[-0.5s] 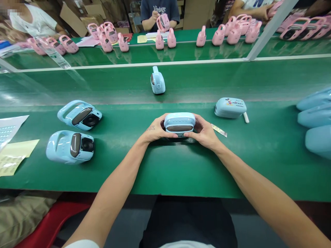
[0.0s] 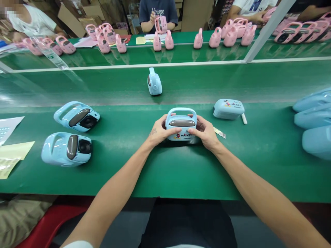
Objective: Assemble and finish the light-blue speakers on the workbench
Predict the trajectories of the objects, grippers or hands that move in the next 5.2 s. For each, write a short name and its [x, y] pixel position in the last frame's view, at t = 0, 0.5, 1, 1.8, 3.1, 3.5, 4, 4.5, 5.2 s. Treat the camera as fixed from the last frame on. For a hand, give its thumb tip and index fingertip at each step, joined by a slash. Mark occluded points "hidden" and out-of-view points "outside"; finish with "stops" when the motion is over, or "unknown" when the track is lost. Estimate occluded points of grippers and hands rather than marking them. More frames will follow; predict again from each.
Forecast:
light-blue speaker with Mickey cover: [182, 126] [181, 125] [182, 126] [184, 124] [190, 129] stops
thin flat metal blade: [219, 132] [219, 132] [219, 132] [219, 132] [225, 113] [199, 142] [201, 143] [197, 145] [223, 121]
left hand: [182, 130]/[176, 116] [182, 132]/[176, 117] [185, 133]/[176, 118] [191, 135]/[179, 113] [192, 146]/[190, 119] [193, 148]/[192, 120] [193, 147]/[192, 120] [192, 146]/[192, 120] [190, 146]/[190, 119]
right hand: [186, 131]/[186, 116] [188, 130]/[187, 116] [189, 128]/[188, 117] [195, 130]/[187, 112] [215, 114]/[218, 118] [188, 143]/[189, 147] [190, 142]/[190, 147] [192, 142]/[191, 149] [215, 124]/[224, 115]

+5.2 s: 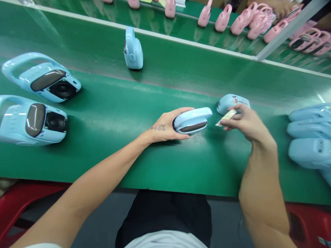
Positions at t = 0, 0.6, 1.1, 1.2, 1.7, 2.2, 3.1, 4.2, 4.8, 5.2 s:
light-blue speaker with Mickey cover: [191, 121] [192, 119] [193, 117] [193, 117] [192, 116] [187, 112] [206, 107] [189, 106] [175, 96] [187, 80]
left hand: [189, 139]/[193, 110] [184, 121]/[186, 105] [171, 93]/[181, 106] [171, 92]/[180, 105] [170, 95]/[180, 105] [167, 92]/[180, 103] [206, 126]/[197, 93] [171, 86]/[182, 102] [155, 76]/[165, 88] [154, 93]/[154, 91]
right hand: [217, 120]/[227, 111] [183, 134]/[186, 109] [183, 131]/[188, 106] [186, 131]/[188, 105] [209, 103]/[189, 110] [208, 101]/[188, 106] [224, 98]/[201, 104] [203, 103]/[190, 107] [169, 116]/[185, 92] [182, 87]/[195, 85]

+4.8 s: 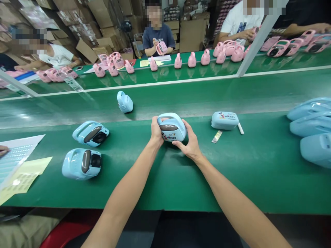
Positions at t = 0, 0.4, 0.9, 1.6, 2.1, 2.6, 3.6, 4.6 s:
light-blue speaker with Mickey cover: [171, 127] [178, 113] [179, 101] stops
light-blue speaker body with handle: [82, 164] [82, 164] [82, 164] [78, 165] [137, 129] [162, 127] [171, 140] [175, 142]
light-blue Mickey grille cover: [225, 118] [225, 118] [225, 118] [225, 118] [222, 114] [204, 119] [181, 141] [184, 144]
left hand: [157, 115]/[166, 121] [159, 126]/[159, 124] [166, 133]/[167, 128] [77, 167]/[70, 168] [119, 127]/[129, 122] [148, 122]/[160, 120] [176, 140]/[172, 127] [177, 138]/[178, 133]
right hand: [171, 141]/[180, 121] [178, 117]/[189, 112] [183, 112]/[193, 103] [219, 122]/[217, 109] [221, 125]/[215, 110] [211, 112]/[196, 119] [176, 157]/[179, 127] [177, 160]/[179, 129]

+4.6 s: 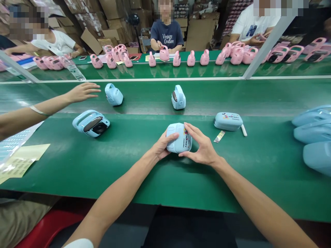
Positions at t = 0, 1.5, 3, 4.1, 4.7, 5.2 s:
light-blue speaker body with handle: [176, 138] [174, 138] [180, 128] [182, 134] stops
light-blue Mickey grille cover: [187, 139] [187, 139] [180, 134] [183, 143] [186, 140] [189, 139]
left hand: [179, 134]/[180, 129] [182, 137]/[176, 124] [176, 141]/[171, 119] [180, 148]/[178, 126] [182, 154]/[179, 120] [188, 154]/[180, 120]
right hand: [178, 156]/[183, 124] [178, 158]/[179, 130] [185, 139]/[187, 121] [184, 145]/[186, 125] [193, 135]/[191, 124] [195, 133]/[186, 126]

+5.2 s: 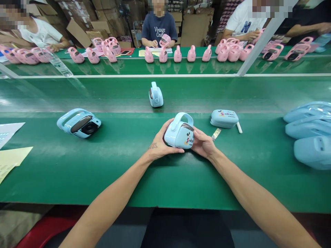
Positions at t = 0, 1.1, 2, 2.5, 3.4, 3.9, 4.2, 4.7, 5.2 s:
light-blue speaker body with handle: [178, 132] [169, 126] [180, 134] [169, 127] [169, 129] [168, 127] [167, 125] [167, 131] [167, 130]
light-blue Mickey grille cover: [186, 138] [178, 131] [189, 138] [184, 133] [184, 140] [185, 135] [190, 132] [202, 128] [202, 128]
left hand: [185, 154]/[176, 118] [178, 148]/[165, 118] [184, 149]/[183, 127] [179, 147]/[167, 117] [174, 161]/[164, 118] [173, 153]/[163, 115] [169, 142]/[163, 115] [149, 126]/[171, 116] [149, 125]/[171, 115]
right hand: [191, 132]/[182, 125] [185, 133]/[180, 123] [185, 146]/[176, 124] [184, 142]/[180, 120] [178, 152]/[183, 124] [179, 145]/[186, 122] [182, 146]/[186, 123] [206, 136]/[183, 123] [207, 137]/[184, 121]

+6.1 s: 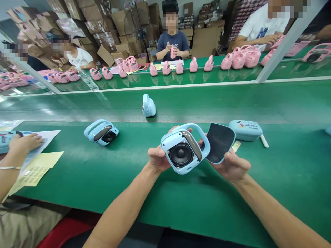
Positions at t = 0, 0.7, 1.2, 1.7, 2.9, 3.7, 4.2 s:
light-blue speaker body with handle: [185, 148] [184, 150] [143, 138] [96, 174] [90, 168] stops
light-blue speaker body with handle: [101, 132] [101, 132] [101, 132] [101, 132] [103, 129] [187, 141] [184, 140]
light-blue Mickey grille cover: [219, 143] [218, 143] [209, 138] [208, 141] [206, 142] [227, 146] [223, 149]
left hand: [167, 150]/[187, 127] [168, 156]/[184, 127] [153, 150]/[138, 128] [114, 179]/[92, 174] [106, 123]/[101, 124] [183, 121]/[180, 130] [177, 117]/[175, 128]
right hand: [225, 153]/[199, 136] [223, 150]/[205, 133] [212, 142]/[202, 135] [211, 144]/[202, 138] [210, 144]/[200, 138] [242, 154]/[211, 138] [236, 157]/[208, 140]

